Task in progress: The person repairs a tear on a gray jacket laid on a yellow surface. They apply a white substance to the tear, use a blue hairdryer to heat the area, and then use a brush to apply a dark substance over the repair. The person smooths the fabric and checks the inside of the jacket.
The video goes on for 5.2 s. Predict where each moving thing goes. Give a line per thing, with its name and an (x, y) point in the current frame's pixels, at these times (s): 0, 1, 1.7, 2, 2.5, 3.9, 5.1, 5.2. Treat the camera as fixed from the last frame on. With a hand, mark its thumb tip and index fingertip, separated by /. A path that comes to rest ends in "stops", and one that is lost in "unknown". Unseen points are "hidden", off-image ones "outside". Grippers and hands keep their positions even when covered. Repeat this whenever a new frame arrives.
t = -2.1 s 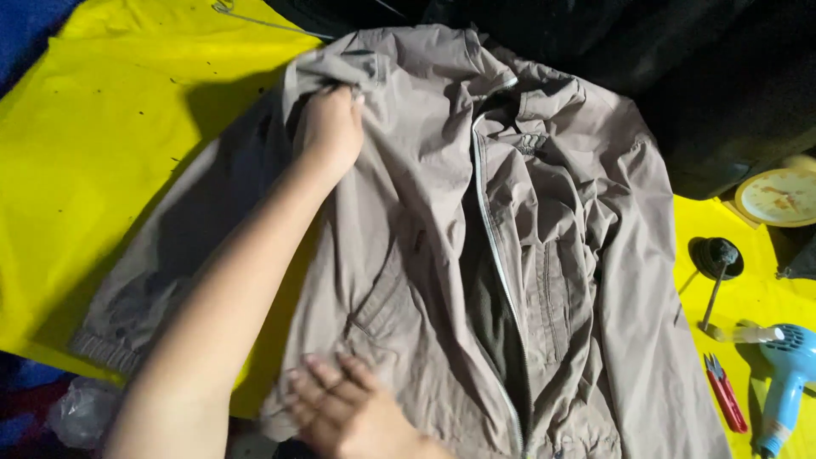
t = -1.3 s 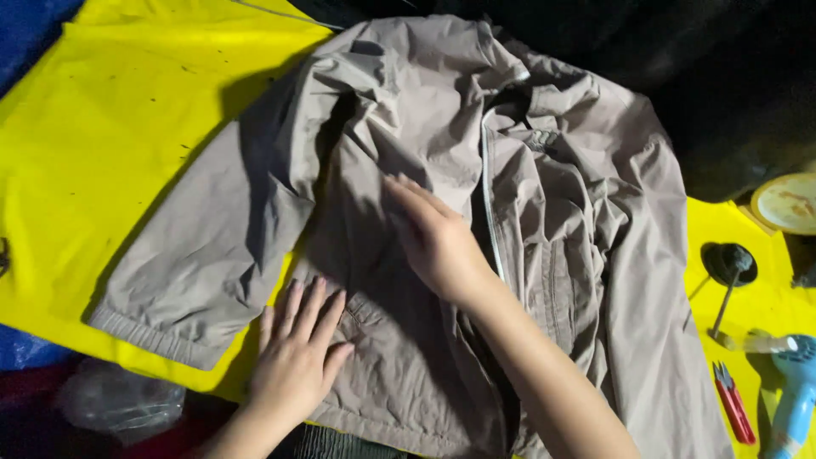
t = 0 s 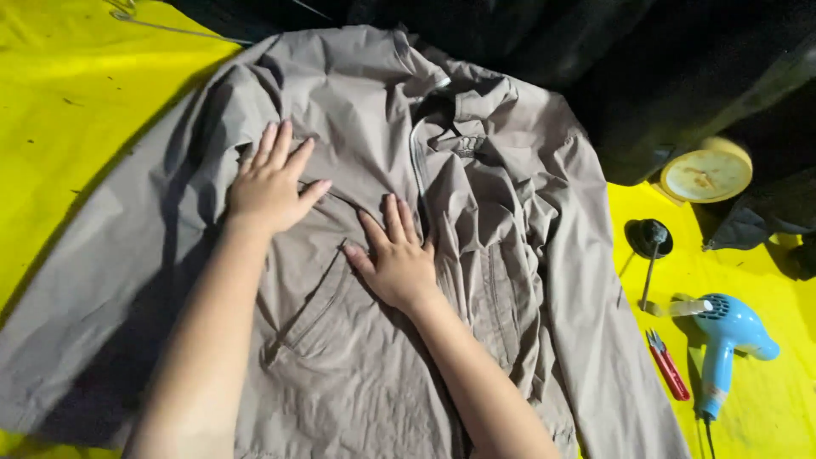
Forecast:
gray zip jacket: (402, 249) (416, 264) (421, 266) (420, 266) (423, 267) (429, 259) stops
left hand: (328, 190)/(312, 146) (451, 413)/(456, 352) (356, 379)/(355, 385) (376, 343)/(357, 343) (359, 298)/(361, 273) (469, 300)/(450, 269) (451, 305)/(451, 288) (446, 304)/(444, 289)
right hand: (348, 254)/(363, 220) (446, 410)/(462, 357) outside outside outside/(469, 414) (477, 338)/(492, 325) (475, 339)/(467, 309) (500, 321)/(495, 300)

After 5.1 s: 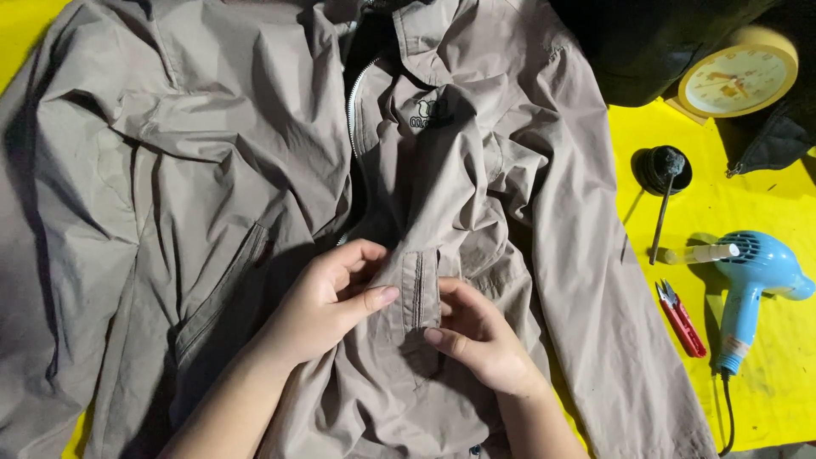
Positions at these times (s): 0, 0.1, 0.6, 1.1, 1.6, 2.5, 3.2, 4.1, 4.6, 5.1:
thin brush with dark fuzzy tip: (663, 208) (663, 208) (663, 208) (696, 197) (721, 172) (705, 172) (730, 184) (482, 391) (457, 355) (479, 294)
small round black jar: (662, 171) (662, 171) (662, 171) (662, 171) (662, 171) (666, 177) (647, 211) stops
left hand: (395, 292)/(396, 269) (392, 289)/(389, 269) (386, 280)/(386, 267) (381, 275)/(382, 267) (380, 275)/(381, 266) (385, 278)/(386, 267) (391, 273)/(390, 260) (383, 264)/(396, 248) (368, 252)/(380, 249) (366, 252)/(379, 247)
right hand: (429, 331)/(419, 293) (459, 305)/(454, 278) (636, 255)/(712, 236) (699, 210)/(703, 195) outside/(783, 162) (775, 146)/(747, 166) outside/(790, 186) (556, 443)/(531, 421) (540, 423)/(505, 383) (567, 381)/(529, 344)

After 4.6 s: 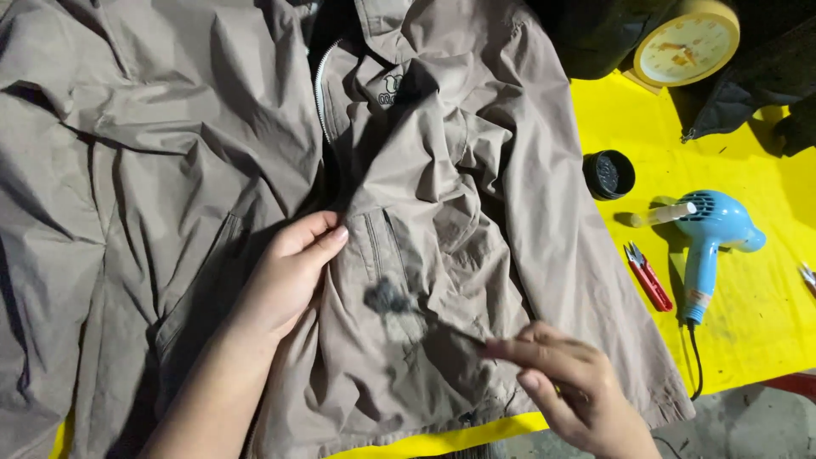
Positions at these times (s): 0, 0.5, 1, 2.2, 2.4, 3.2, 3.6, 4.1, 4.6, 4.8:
thin brush with dark fuzzy tip: (440, 324) (456, 263) (486, 367) (418, 254) (437, 319) (430, 283) (470, 374) (430, 271) (446, 281) (410, 260)
right hand: (521, 374)/(487, 342) (542, 330)/(506, 302) (560, 361)/(526, 368) (486, 333)/(465, 295) (509, 373)/(479, 348) (508, 342)/(478, 317) (550, 394)/(512, 397) (511, 328)/(480, 306) (531, 348)/(495, 314) (495, 332)/(467, 294)

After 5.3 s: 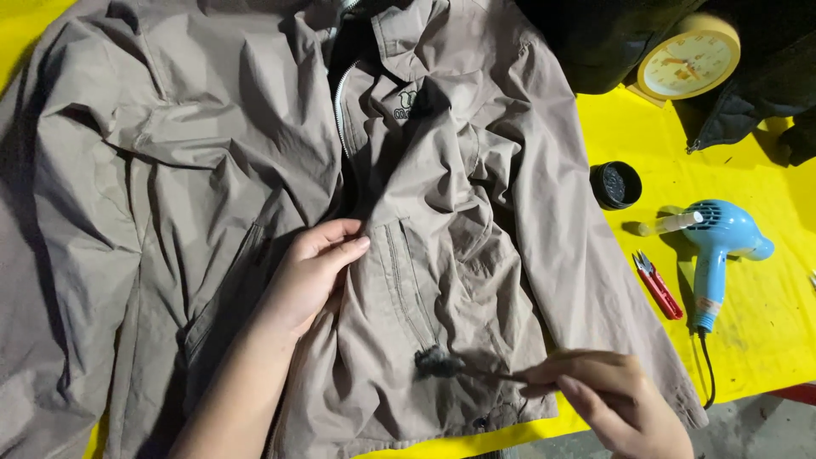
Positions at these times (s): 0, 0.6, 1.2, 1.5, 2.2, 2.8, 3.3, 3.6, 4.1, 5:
thin brush with dark fuzzy tip: (485, 375) (492, 359) (663, 223) (659, 216) (646, 221) stops
left hand: (365, 242)/(369, 227) (366, 244)/(371, 230) (371, 243)/(371, 229) (379, 248)/(376, 231) (373, 248)/(376, 232) (371, 250)/(364, 228) (418, 289)/(393, 250) (405, 279)/(407, 285) (405, 270)/(414, 266) (410, 279)/(411, 255)
right hand: (559, 374)/(521, 381) (566, 372)/(528, 370) (706, 256)/(686, 242) (719, 241)/(678, 230) (569, 299)/(543, 280) (415, 294)/(415, 270) (400, 341)/(396, 308) (440, 313)/(435, 294) (442, 276)/(437, 273) (449, 282)/(445, 294)

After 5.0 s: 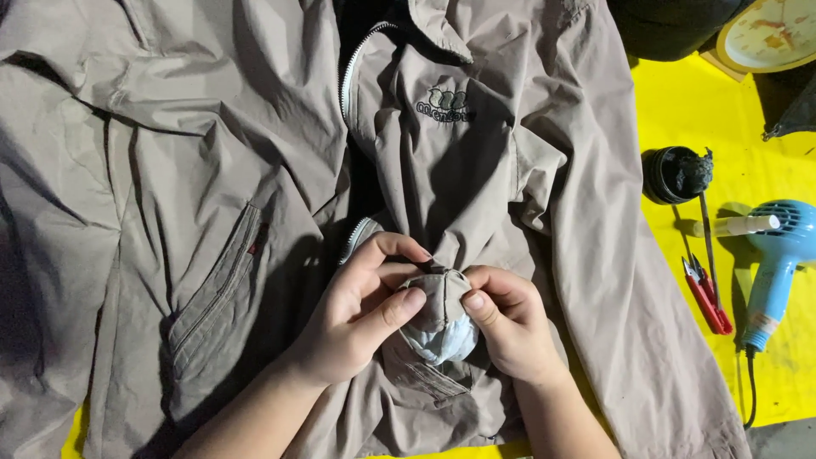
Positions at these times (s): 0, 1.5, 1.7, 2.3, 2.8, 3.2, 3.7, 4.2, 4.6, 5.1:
left hand: (420, 296)/(424, 263) (380, 312)/(421, 232) (385, 308)/(426, 236) (409, 315)/(428, 255) (403, 316)/(427, 254) (406, 302)/(416, 245) (467, 387)/(419, 430) (461, 331)/(457, 361) (442, 354)/(447, 378) (421, 363)/(440, 295)
right hand: (467, 294)/(461, 305) (478, 291)/(471, 308) (501, 292)/(484, 296) (490, 301)/(483, 313) (482, 305)/(476, 316) (460, 342)/(471, 312) (499, 300)/(541, 334) (515, 296)/(530, 323) (531, 294)/(526, 280) (544, 367)/(497, 243)

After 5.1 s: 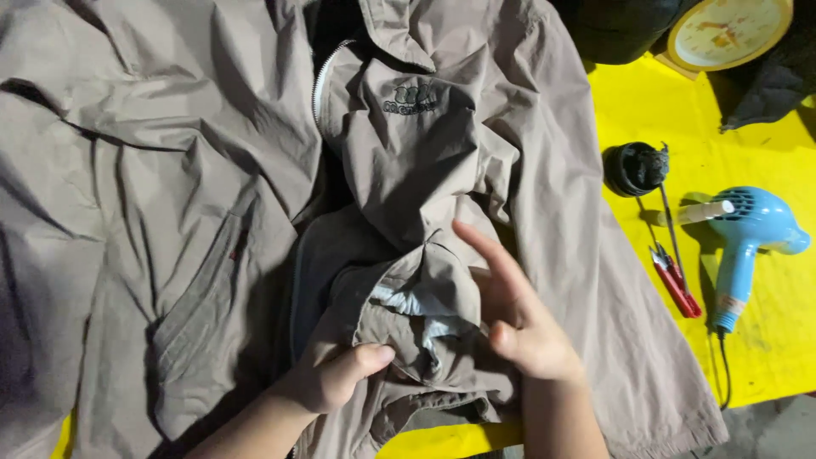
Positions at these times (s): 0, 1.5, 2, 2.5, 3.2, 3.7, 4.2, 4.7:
gray zip jacket: (342, 217) (334, 228) (332, 225) (337, 226) (335, 232) stops
left hand: (387, 342)/(405, 280) (335, 274)/(331, 255) (334, 273)/(334, 258) (342, 284)/(348, 244) (344, 317)/(361, 310) (351, 287)/(351, 312) (356, 320)/(369, 327) (369, 333)/(384, 299)
right hand: (489, 331)/(454, 230) (453, 320)/(469, 252) (461, 309)/(471, 270) (445, 318)/(455, 274) (449, 286)/(454, 243) (429, 302)/(429, 241) (416, 304)/(415, 237) (415, 301)/(422, 229)

